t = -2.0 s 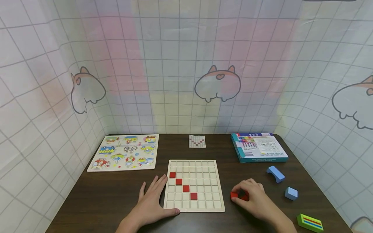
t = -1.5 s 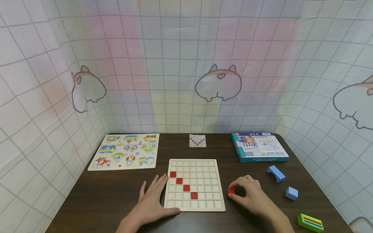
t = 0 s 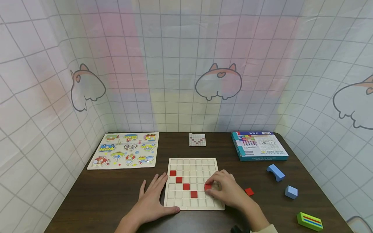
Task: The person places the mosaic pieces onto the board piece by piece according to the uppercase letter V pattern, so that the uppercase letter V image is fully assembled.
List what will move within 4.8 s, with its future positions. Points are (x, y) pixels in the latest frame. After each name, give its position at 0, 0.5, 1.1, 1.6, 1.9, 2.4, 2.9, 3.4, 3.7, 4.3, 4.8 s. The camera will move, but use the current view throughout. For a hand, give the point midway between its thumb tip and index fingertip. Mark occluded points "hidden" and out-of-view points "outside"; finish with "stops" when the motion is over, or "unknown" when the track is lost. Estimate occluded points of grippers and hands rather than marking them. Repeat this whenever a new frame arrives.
right hand: (204, 186) (200, 186) (198, 184) (198, 184) (202, 183) (211, 183) (218, 185) (225, 186) (229, 186) (236, 188) (239, 193)

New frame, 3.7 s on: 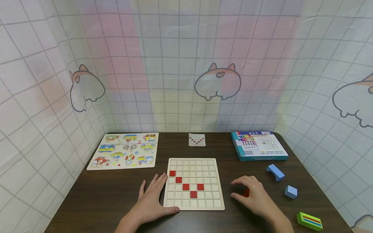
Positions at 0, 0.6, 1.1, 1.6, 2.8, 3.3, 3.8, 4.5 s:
red square mosaic tile: (247, 192) (247, 192) (251, 193) (250, 196) (234, 189) (225, 185) (216, 180) (207, 179)
right hand: (229, 186) (236, 188) (239, 192) (242, 195) (231, 187) (223, 182) (214, 178) (207, 177)

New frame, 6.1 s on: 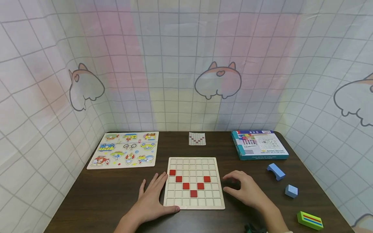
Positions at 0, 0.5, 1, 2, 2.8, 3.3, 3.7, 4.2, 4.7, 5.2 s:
red square mosaic tile: hidden hidden (254, 196) (253, 196) (242, 191) (234, 182) (227, 177) (219, 175) (214, 172) (212, 172)
right hand: (221, 181) (230, 185) (240, 190) (247, 194) (236, 189) (230, 180) (223, 175) (215, 172) (210, 170) (209, 170)

